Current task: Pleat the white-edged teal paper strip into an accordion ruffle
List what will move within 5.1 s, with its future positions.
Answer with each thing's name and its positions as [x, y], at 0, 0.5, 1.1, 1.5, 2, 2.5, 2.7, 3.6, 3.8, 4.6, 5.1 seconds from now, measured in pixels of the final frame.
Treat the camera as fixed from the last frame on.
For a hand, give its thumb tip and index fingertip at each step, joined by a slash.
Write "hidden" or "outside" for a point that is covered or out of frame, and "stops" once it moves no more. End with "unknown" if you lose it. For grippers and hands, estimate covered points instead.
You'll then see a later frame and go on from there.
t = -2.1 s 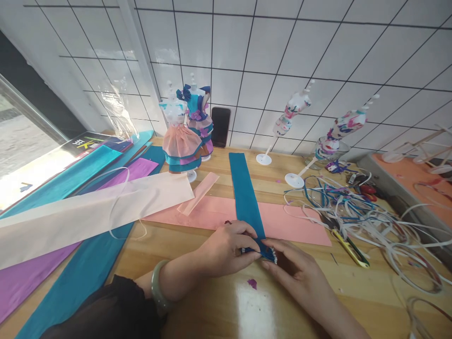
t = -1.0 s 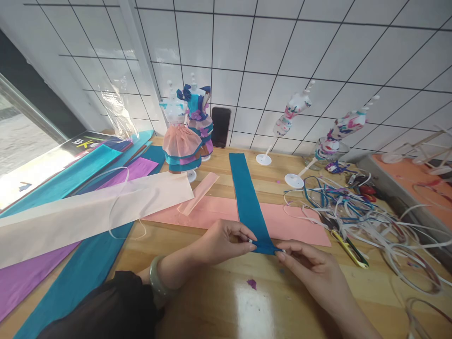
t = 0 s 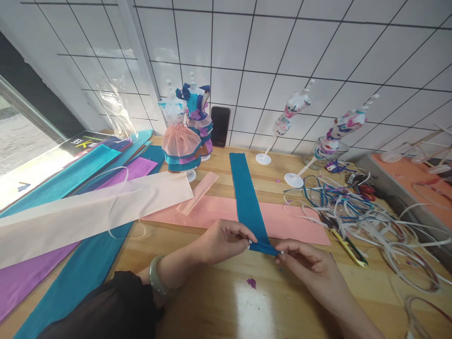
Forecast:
left hand: [251, 245]/[258, 245] [250, 246]/[259, 247] [257, 247]/[258, 249] [257, 251]/[262, 253] [260, 255]/[264, 253] [256, 247]/[264, 248] [255, 245]/[260, 243] [253, 251]/[257, 244] [255, 251]/[257, 243] [257, 246]/[257, 243] [256, 246]/[258, 249]
right hand: [280, 255]/[275, 252] [281, 255]/[275, 254] [274, 255]/[273, 247] [270, 257]/[263, 250] [270, 259]/[263, 257] [274, 256]/[267, 248] [277, 253]/[272, 253] [271, 253]/[270, 249] [272, 253]/[271, 250] [275, 253]/[275, 257] [270, 257]/[265, 245]

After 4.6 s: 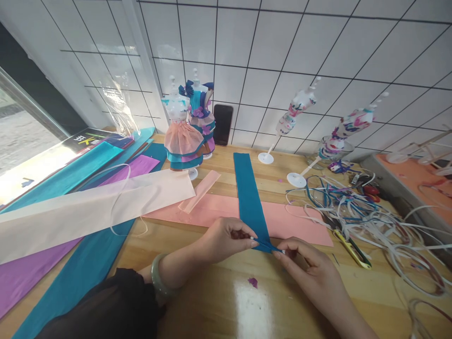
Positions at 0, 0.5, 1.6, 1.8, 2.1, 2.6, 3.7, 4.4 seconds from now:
left hand: [259, 245]/[259, 243] [258, 246]/[260, 248] [261, 255]/[262, 236] [261, 256]/[259, 244] [258, 249]/[255, 246] [257, 245]/[254, 242] stops
right hand: [277, 253]/[277, 257] [272, 256]/[267, 245] [273, 259]/[264, 253] [272, 259]/[262, 253] [274, 258]/[264, 246] [278, 256]/[270, 247] [279, 252]/[272, 242] [282, 254]/[276, 246]

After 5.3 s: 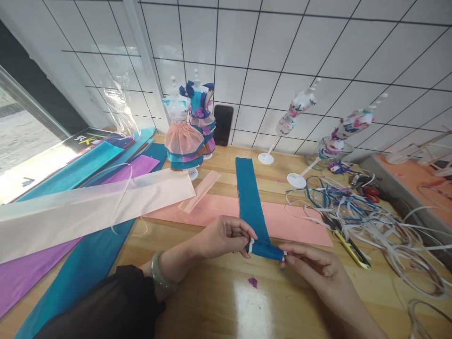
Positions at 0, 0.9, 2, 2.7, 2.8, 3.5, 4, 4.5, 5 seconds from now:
left hand: [255, 241]/[257, 243] [254, 243]/[258, 231] [259, 249]/[264, 249] [256, 243]/[260, 241] [256, 243]/[258, 243] [255, 242]/[258, 247] [256, 251]/[258, 244] [257, 248]/[256, 240] [256, 245]/[255, 245]
right hand: [287, 258]/[277, 250] [282, 253]/[280, 242] [279, 257]/[272, 243] [278, 254]/[269, 248] [277, 254]/[267, 251] [270, 257]/[267, 252] [272, 254]/[269, 251] [275, 255]/[272, 255] [276, 255]/[272, 254]

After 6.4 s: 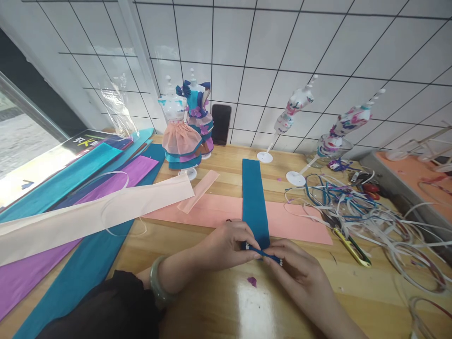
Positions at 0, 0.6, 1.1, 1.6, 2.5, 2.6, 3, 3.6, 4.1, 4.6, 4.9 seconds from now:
left hand: [262, 258]/[264, 253] [258, 253]/[261, 252] [256, 246]/[256, 240] [254, 245]/[255, 243] [250, 243]/[257, 243] [251, 243]/[258, 243] [255, 241]/[260, 242] [254, 242]/[255, 235] [258, 252]/[261, 250] [260, 253]/[261, 254] [259, 251]/[258, 250]
right hand: [269, 260]/[261, 257] [273, 257]/[266, 255] [277, 254]/[273, 246] [279, 255]/[273, 246] [281, 256]/[274, 249] [281, 256]/[274, 250] [280, 258]/[276, 249] [279, 254]/[277, 252] [275, 260]/[268, 244] [271, 259]/[262, 250] [277, 257]/[267, 252]

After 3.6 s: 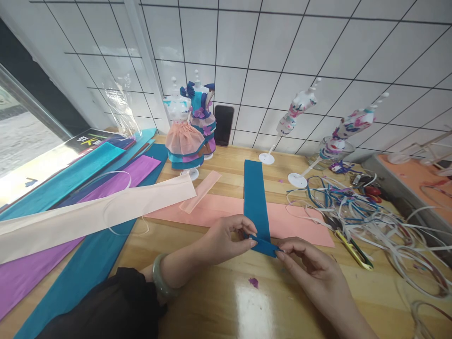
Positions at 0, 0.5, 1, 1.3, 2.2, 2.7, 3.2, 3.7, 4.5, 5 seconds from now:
left hand: [256, 243]/[258, 236] [260, 253]/[263, 251] [262, 254]/[263, 255] [261, 252]/[260, 251] [259, 243]/[259, 240] [256, 235]/[261, 239] [261, 253]/[260, 239] [260, 250]/[259, 239] stops
right hand: [281, 256]/[279, 253] [277, 261]/[270, 245] [273, 260]/[264, 251] [279, 258]/[270, 253] [283, 255]/[278, 252] [277, 256]/[274, 252] [276, 259]/[275, 252] [277, 256]/[276, 254] stops

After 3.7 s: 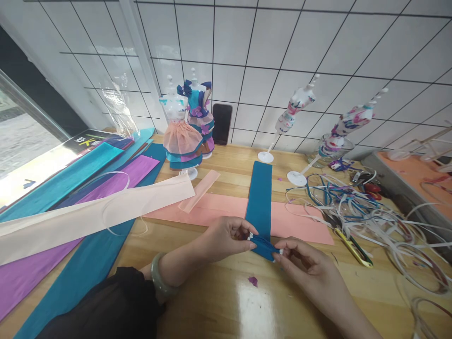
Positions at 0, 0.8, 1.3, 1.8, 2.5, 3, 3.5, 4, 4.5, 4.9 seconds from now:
left hand: [259, 249]/[258, 237] [258, 247]/[258, 236] [259, 246]/[257, 238] [258, 246]/[256, 241] [263, 265]/[268, 241] [259, 255]/[261, 257] [259, 254]/[265, 249] [258, 249]/[262, 245] [257, 249]/[258, 242] [256, 247]/[257, 245]
right hand: [276, 254]/[275, 252] [275, 256]/[273, 251] [277, 255]/[273, 254] [277, 254]/[275, 258] [276, 261]/[269, 261] [268, 263]/[261, 238] [276, 258]/[268, 255] [278, 256]/[267, 251] [278, 255]/[271, 248] [279, 255]/[273, 250]

